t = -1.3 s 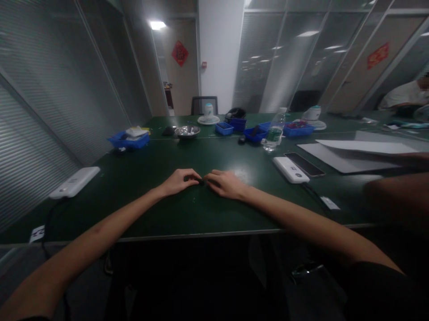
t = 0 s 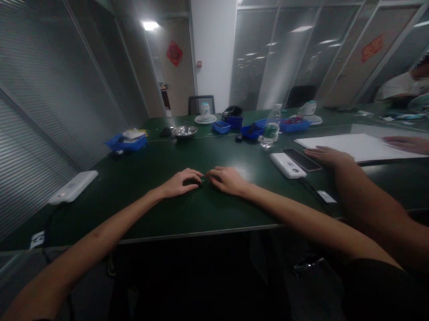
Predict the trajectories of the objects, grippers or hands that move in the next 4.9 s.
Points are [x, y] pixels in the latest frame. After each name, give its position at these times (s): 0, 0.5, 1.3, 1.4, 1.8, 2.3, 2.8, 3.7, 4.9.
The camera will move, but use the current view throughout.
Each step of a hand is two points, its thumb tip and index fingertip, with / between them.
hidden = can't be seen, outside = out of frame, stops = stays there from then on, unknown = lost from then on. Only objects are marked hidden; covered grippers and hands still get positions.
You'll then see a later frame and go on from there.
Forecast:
small black object: [200, 185] [196, 179] [137, 164] [138, 164] [139, 164] [138, 165] [179, 172] [203, 181] [148, 165]
left hand: [198, 186]/[202, 185] [192, 179]/[197, 177] [136, 167]/[139, 162] [136, 166]/[140, 163] [138, 164]/[137, 163] [137, 167]/[135, 163] [176, 173]/[179, 169] [200, 182]/[204, 179] [149, 166]/[149, 164]

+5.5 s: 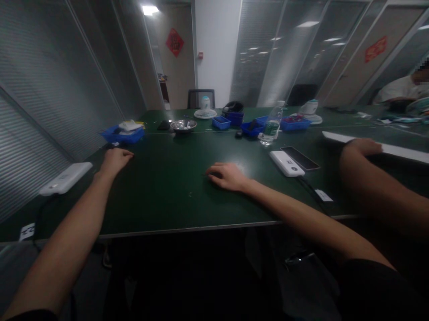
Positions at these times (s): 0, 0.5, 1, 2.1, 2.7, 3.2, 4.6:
small black object: [133, 157] hidden hidden [200, 178] [199, 179] [178, 164] [137, 158]

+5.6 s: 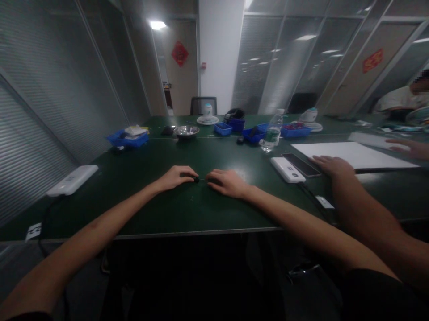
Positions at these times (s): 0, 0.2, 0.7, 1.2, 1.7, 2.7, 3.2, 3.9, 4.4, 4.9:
small black object: [197, 179] [199, 181] [199, 181] [201, 182] [189, 172] [135, 161] [140, 161] [173, 165] [199, 179] [200, 180]
left hand: [194, 180]/[199, 178] [196, 182]/[201, 179] [196, 181]/[202, 180] [198, 183]/[205, 180] [187, 173]/[190, 171] [135, 163]/[136, 158] [139, 162]/[139, 158] [171, 168]/[173, 165] [196, 179]/[202, 178] [197, 180]/[202, 179]

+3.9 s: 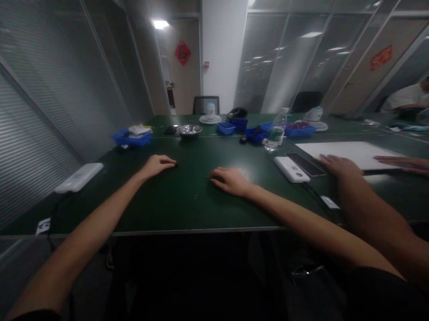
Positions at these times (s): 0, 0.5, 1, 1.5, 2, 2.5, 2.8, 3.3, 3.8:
small black object: [176, 164] [202, 178] [203, 178] [204, 179] [203, 178] [204, 179] [205, 181] [158, 159] [147, 157]
left hand: [175, 166]/[176, 163] [200, 178]/[205, 177] [200, 178]/[205, 177] [201, 179]/[207, 177] [201, 178]/[205, 177] [202, 181]/[207, 180] [200, 181]/[207, 179] [157, 161]/[159, 158] [149, 159]/[150, 155]
right hand: [213, 182]/[211, 178] [213, 183]/[209, 178] [214, 184]/[210, 179] [212, 182]/[208, 177] [214, 180]/[212, 176] [217, 176]/[215, 173] stops

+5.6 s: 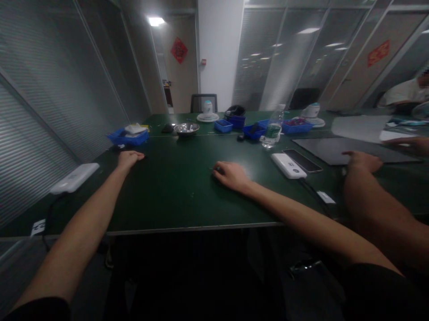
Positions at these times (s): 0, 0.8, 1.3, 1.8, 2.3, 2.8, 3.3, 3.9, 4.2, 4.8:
small black object: hidden [145, 158] [163, 161] [199, 176] [199, 176] [200, 176] [180, 165] [145, 160] [153, 161] [200, 176]
right hand: [215, 173]/[215, 170] [215, 174]/[214, 171] [213, 175]/[213, 172] [210, 182]/[206, 178] [210, 181]/[206, 176] [209, 178]/[206, 175] [212, 178]/[209, 174] [212, 177]/[210, 173] [212, 178]/[210, 174] [210, 180]/[206, 176]

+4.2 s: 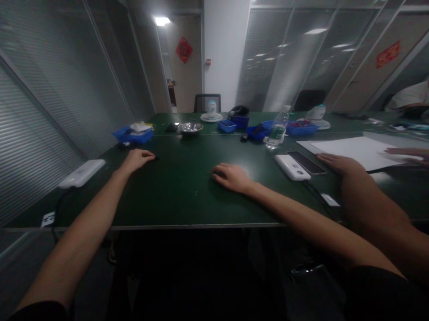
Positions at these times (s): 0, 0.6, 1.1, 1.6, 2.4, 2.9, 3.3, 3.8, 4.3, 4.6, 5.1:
small black object: [157, 159] [204, 175] [203, 174] [203, 174] [204, 174] [189, 167] [164, 158] stops
left hand: [154, 159]/[155, 158] [201, 175]/[205, 174] [200, 174]/[204, 173] [200, 174]/[204, 174] [200, 175]/[205, 174] [186, 167]/[189, 166] [169, 158]/[171, 154] [184, 166]/[186, 167] [159, 153]/[160, 148] [161, 155]/[162, 149] [162, 157]/[163, 152]

